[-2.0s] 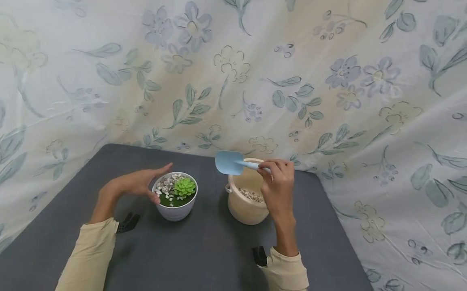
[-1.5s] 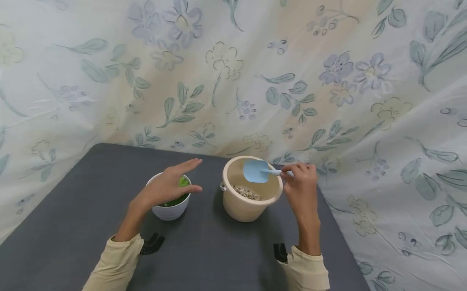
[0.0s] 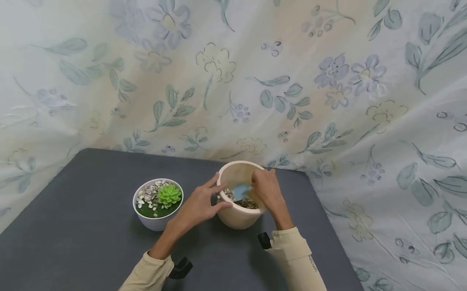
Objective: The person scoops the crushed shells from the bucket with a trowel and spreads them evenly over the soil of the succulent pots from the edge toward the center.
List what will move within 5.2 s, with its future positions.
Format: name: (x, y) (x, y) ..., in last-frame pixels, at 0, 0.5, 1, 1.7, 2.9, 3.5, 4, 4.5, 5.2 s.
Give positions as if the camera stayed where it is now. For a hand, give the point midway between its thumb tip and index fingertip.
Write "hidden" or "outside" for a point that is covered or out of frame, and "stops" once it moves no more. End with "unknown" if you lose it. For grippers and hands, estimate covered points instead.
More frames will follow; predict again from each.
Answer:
light blue plastic trowel: (246, 189) (246, 189) (259, 188) (263, 188) (242, 187) (219, 188) (196, 194) (177, 194) (172, 186)
left hand: (231, 195) (231, 196) (231, 196) (227, 187) (194, 191) (169, 195) (154, 202) (151, 203) (148, 202)
right hand: (258, 185) (261, 184) (276, 185) (286, 187) (266, 185) (242, 185) (218, 188) (196, 188) (192, 185)

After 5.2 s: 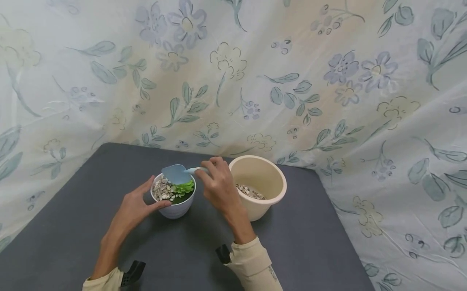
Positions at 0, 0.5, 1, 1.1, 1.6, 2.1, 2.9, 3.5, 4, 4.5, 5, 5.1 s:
light blue plastic trowel: (185, 173) (205, 167) (260, 168) (265, 171) (270, 176) (266, 184) (251, 185) (251, 184) (266, 180) (272, 181) (269, 181) (266, 180)
left hand: (162, 189) (159, 184) (169, 175) (180, 174) (228, 178) (238, 188) (238, 188) (238, 188) (238, 188) (238, 185) (228, 181) (225, 181)
right hand: (203, 173) (225, 169) (280, 173) (286, 174) (283, 174) (273, 179) (265, 176) (266, 177) (288, 178) (296, 181) (293, 180) (291, 179)

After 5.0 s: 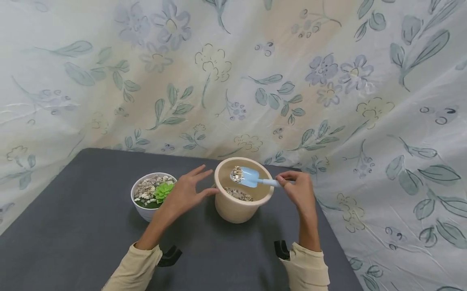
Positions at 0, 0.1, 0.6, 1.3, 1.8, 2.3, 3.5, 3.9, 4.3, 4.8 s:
light blue plastic trowel: (256, 179) (254, 179) (242, 179) (220, 177) (201, 181) (176, 185) (182, 173) (229, 169) (252, 173) (253, 184)
left hand: (216, 181) (213, 182) (202, 181) (178, 178) (157, 180) (134, 181) (140, 181) (184, 174) (215, 180) (226, 186)
right hand: (279, 178) (278, 177) (266, 175) (242, 172) (223, 173) (198, 175) (205, 169) (254, 168) (271, 170) (259, 179)

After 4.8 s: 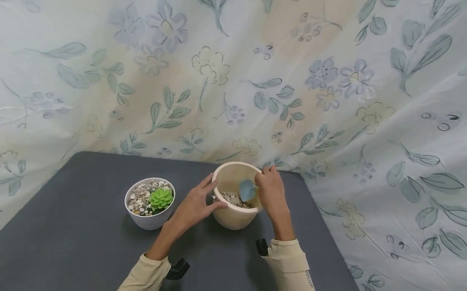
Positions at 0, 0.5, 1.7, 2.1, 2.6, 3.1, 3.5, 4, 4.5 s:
light blue plastic trowel: (251, 189) (241, 190) (253, 187) (247, 185) (214, 182) (180, 191) (169, 191) (182, 178) (236, 189)
left hand: (224, 192) (224, 193) (223, 192) (207, 188) (165, 186) (142, 200) (139, 200) (139, 199) (149, 197)
right hand: (258, 185) (252, 187) (276, 185) (272, 182) (237, 177) (202, 182) (187, 183) (204, 177) (253, 180)

